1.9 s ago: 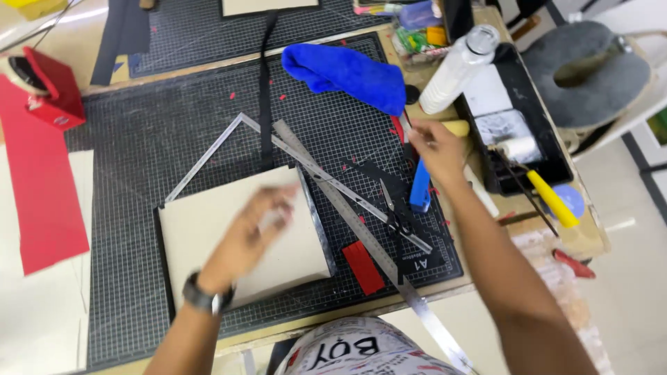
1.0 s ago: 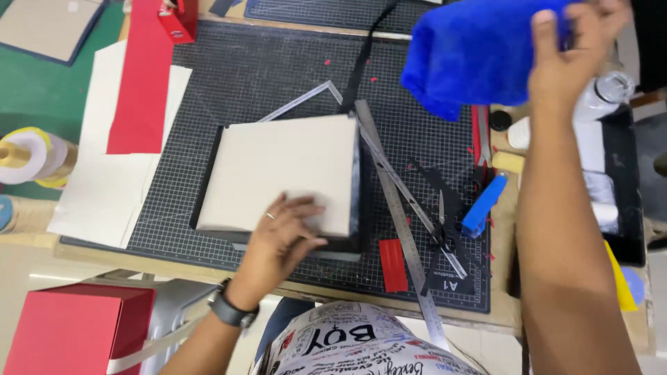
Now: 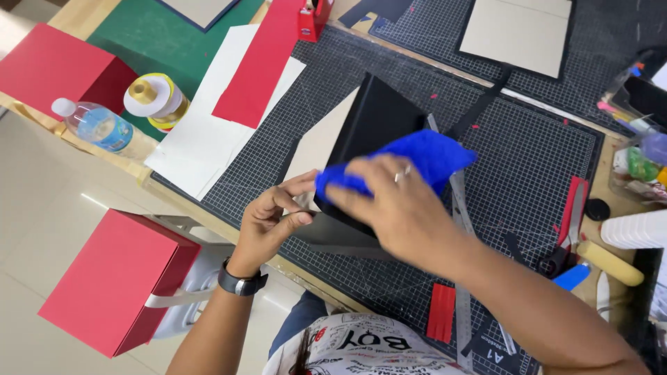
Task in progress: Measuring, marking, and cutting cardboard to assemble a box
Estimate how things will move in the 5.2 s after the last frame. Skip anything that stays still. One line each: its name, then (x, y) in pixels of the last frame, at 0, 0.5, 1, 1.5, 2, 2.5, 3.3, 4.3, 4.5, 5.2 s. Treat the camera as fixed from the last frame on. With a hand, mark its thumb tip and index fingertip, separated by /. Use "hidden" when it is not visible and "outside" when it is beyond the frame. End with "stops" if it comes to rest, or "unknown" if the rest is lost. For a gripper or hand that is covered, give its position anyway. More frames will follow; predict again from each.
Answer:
black-wrapped cardboard box: (349, 161) (348, 178) (361, 194) (368, 207) (375, 201) (367, 201) stops
blue cloth: (412, 161) (429, 162) (440, 131) (504, 111) (494, 167) stops
red plastic scraper: (441, 311) (441, 311) (441, 311) (441, 311) (441, 311) (447, 299) (453, 200) (425, 290) (448, 297) (458, 303)
left hand: (315, 216)/(305, 215) (332, 235)/(321, 232) (346, 251)/(336, 254) (369, 278)/(356, 277) (417, 281)/(400, 275) (402, 281)/(390, 270) (416, 212)/(426, 195) (418, 212)/(425, 195) (414, 210)/(426, 191) (386, 225)/(437, 238)
right hand: (363, 186)/(340, 175) (384, 178)/(363, 174) (426, 119)/(440, 107) (588, 62)/(577, 27) (459, 279)/(463, 282) (443, 315)/(451, 297) (454, 210)/(458, 200) (421, 295)/(426, 283) (445, 302)/(453, 287) (458, 303)/(482, 289)

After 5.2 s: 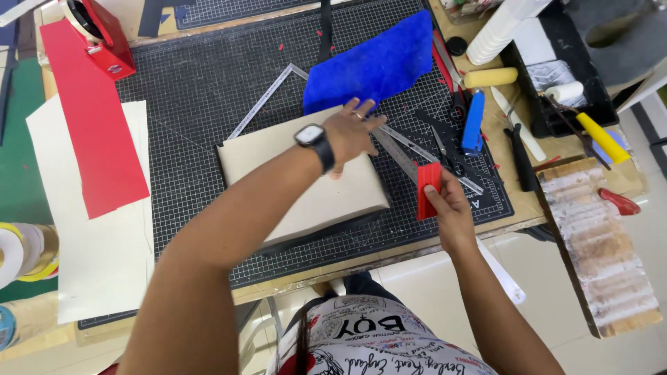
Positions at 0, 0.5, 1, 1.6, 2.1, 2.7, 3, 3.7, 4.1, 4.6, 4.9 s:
red plastic scraper: (428, 190) (382, 152) (375, 164) (380, 183) (368, 149) (355, 136) (339, 106) (345, 94) (408, 91) (413, 68) (398, 84)
left hand: (332, 179)/(376, 156) (344, 159)/(368, 148) (342, 154)/(366, 149) (343, 146)/(365, 148) (339, 148)/(357, 143) (323, 129)/(332, 89) (320, 125)/(328, 85) stops
right hand: (428, 189)/(436, 165) (388, 161)/(384, 139) (387, 171)/(375, 155) (396, 196)/(381, 180) (382, 159)/(367, 146) (373, 142)/(353, 136) (356, 111)/(333, 107) (360, 97)/(343, 97) (408, 67)/(396, 102) (410, 46)/(419, 52) (387, 61)/(402, 73)

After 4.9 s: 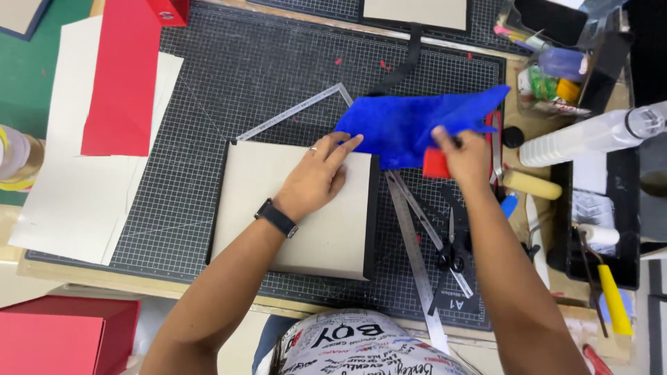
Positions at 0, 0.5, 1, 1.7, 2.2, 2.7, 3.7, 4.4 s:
blue cloth: (419, 125) (385, 135) (391, 140) (390, 140) (388, 161) (397, 184) (408, 171) (408, 171)
red plastic scraper: (437, 162) (400, 195) (419, 185) (395, 219) (380, 238) (392, 271) (373, 260) (373, 211)
left hand: (343, 169)/(361, 137) (344, 171)/(365, 141) stops
right hand: (437, 130)/(447, 146) (373, 164)/(375, 153) (400, 150)/(401, 159) (375, 180)/(382, 176) (355, 197)/(387, 214) (373, 234)/(382, 226) (378, 269)/(372, 248) (376, 218)/(372, 200)

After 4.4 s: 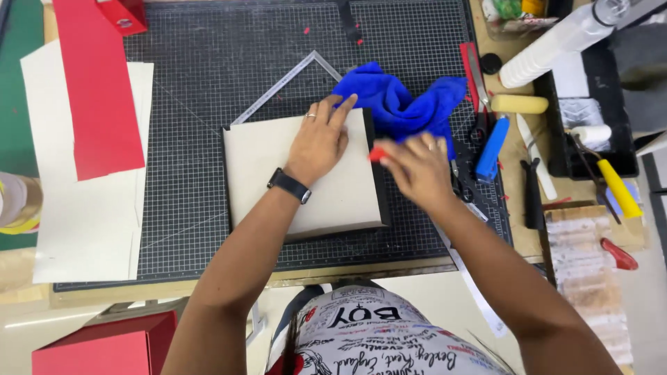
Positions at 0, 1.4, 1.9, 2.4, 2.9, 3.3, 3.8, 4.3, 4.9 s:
black-wrapped cardboard box: (305, 175) (265, 206) (292, 191) (297, 200) stops
red plastic scraper: (378, 154) (359, 206) (415, 226) (376, 227) (367, 149) (363, 124) (376, 262) (415, 212) (415, 212)
left hand: (344, 130)/(355, 97) (202, 208)/(124, 199) (305, 123)/(321, 85) (327, 167)/(330, 148) (328, 166)/(327, 156) (329, 166)/(327, 155) (338, 167)/(332, 152) (375, 213)/(369, 168) (399, 207)/(393, 163)
right hand: (383, 161)/(375, 144) (338, 230)/(346, 225) (383, 236)/(383, 231) (378, 233)/(373, 220) (370, 155)/(366, 145) (365, 134)/(365, 123) (384, 271)/(377, 258) (370, 238)/(380, 215) (505, 205)/(512, 204)

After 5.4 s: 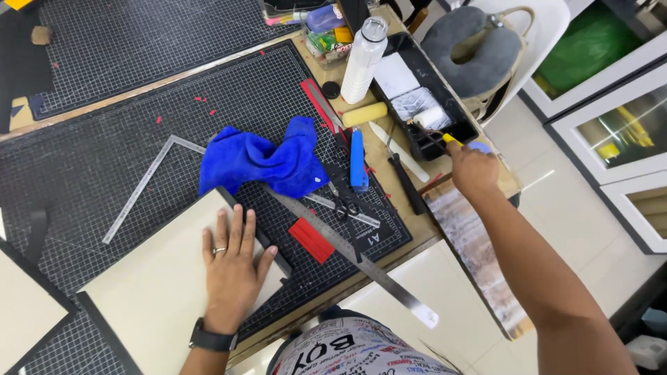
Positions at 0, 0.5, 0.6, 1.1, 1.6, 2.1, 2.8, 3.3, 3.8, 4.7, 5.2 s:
long thin glue brush: (443, 145) (448, 112) (445, 100) (425, 71) (429, 73) (430, 90) (326, 155) (264, 173) (301, 207) (297, 237) (311, 243)
left hand: (275, 250)/(251, 211) (274, 254)/(251, 215) (273, 253)/(251, 214) (277, 249)/(254, 210) (276, 245)/(252, 206) (271, 249)/(251, 211) (272, 254)/(257, 226) (267, 264)/(261, 242) (267, 305)/(265, 285) (222, 252)/(245, 201) (228, 248)/(245, 209)
right hand: (468, 167)/(452, 146) (434, 112)/(444, 120) (437, 91)/(430, 106) (413, 58)/(414, 74) (431, 51)/(432, 72) (425, 72)/(429, 90) (317, 139)/(307, 154) (240, 168)/(243, 184) (275, 201)/(276, 216) (266, 236)/(279, 248) (281, 240)/(292, 253)

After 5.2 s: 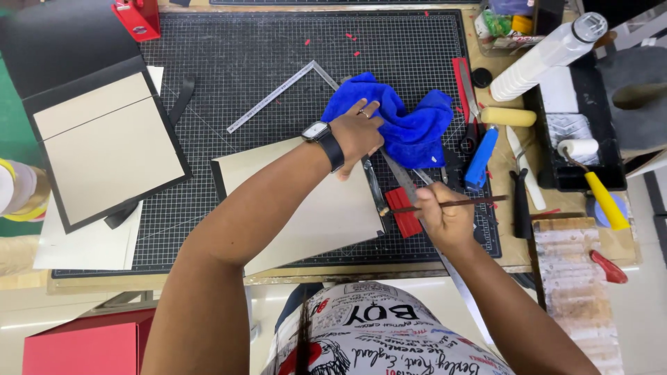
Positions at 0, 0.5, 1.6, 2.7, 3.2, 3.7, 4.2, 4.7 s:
long thin glue brush: (444, 205) (442, 200) (440, 242) (426, 243) (465, 237) (454, 238) (453, 195) (460, 199)
right hand: (423, 189)/(419, 206) (413, 182)/(412, 201) (415, 229)/(418, 244) (405, 256)/(411, 253) (436, 222)/(432, 234) (422, 227)/(428, 244) (435, 180)/(428, 205) (446, 183)/(435, 205)

